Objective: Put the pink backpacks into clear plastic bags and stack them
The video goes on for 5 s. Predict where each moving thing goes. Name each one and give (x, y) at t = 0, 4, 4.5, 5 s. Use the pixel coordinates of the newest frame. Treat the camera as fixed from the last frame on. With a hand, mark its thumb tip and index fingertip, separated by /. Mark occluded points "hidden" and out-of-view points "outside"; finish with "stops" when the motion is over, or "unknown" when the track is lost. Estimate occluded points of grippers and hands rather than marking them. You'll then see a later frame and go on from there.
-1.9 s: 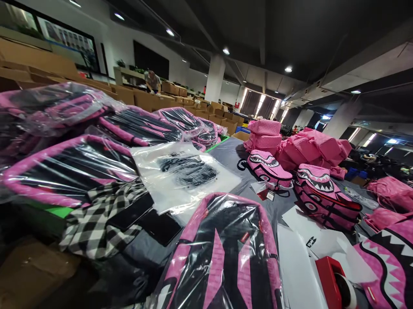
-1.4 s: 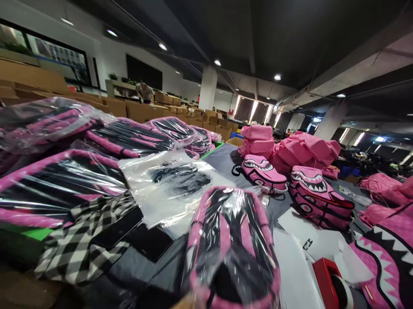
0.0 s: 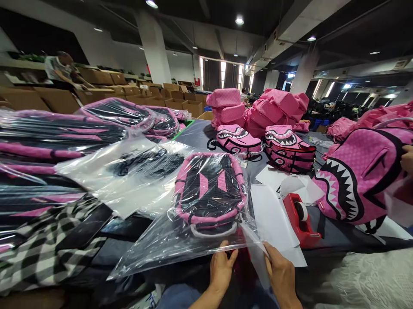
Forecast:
pink and black backpack: (211, 191) (211, 199) stops
clear plastic bag: (203, 210) (211, 226) (212, 224) (208, 214)

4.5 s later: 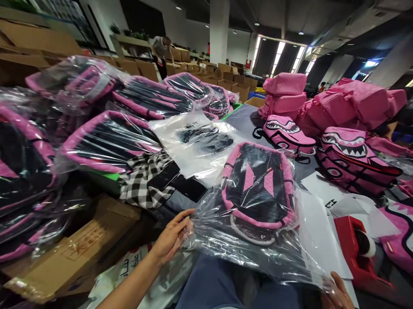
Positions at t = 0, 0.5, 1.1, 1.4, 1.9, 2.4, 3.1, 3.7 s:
clear plastic bag: (257, 215) (255, 203) (256, 200) (257, 199) (257, 196) (252, 194) stops
left hand: (190, 217)/(193, 210) (190, 218)/(188, 231) (244, 231)/(239, 217) (245, 223)/(240, 226) (248, 212)/(238, 218) (246, 210)/(236, 216) (246, 210)/(235, 215) (245, 210)/(239, 217)

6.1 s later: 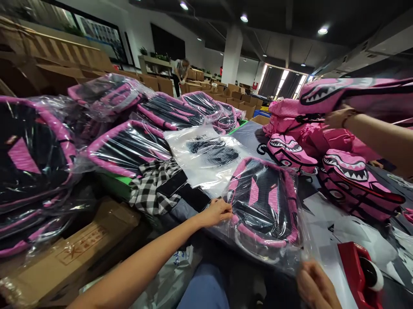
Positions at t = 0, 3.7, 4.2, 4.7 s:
pink and black backpack: (263, 204) (58, 133) stops
clear plastic bag: (263, 215) (61, 136) stops
pink and black backpack: (356, 176) (309, 149) (264, 214) (262, 210)
right hand: (288, 265)/(290, 273) (332, 129)/(329, 136) unknown

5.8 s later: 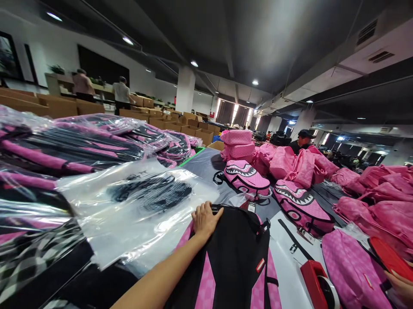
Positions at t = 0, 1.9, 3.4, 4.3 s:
pink and black backpack: (229, 262) (216, 277) (220, 273) (223, 257)
left hand: (220, 209)/(216, 207) outside/(210, 302) (225, 217)/(219, 212) (238, 234)/(229, 223)

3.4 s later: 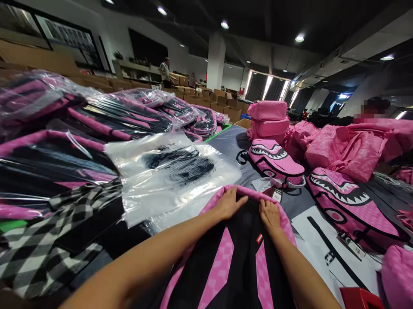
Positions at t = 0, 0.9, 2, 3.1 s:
pink and black backpack: (236, 257) (241, 240) (238, 275) outside
left hand: (246, 203)/(240, 194) (259, 225)/(250, 208) (253, 304)/(261, 278) outside
right hand: (261, 204)/(260, 203) (271, 205)/(271, 196) (272, 271)/(273, 262) (249, 267)/(264, 281)

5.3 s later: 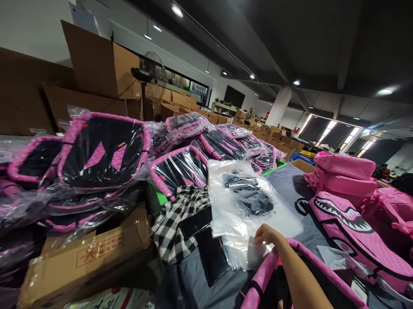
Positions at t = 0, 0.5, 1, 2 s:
pink and black backpack: (303, 283) (303, 283) outside outside
clear plastic bag: (248, 206) (246, 207) (242, 207) (249, 252)

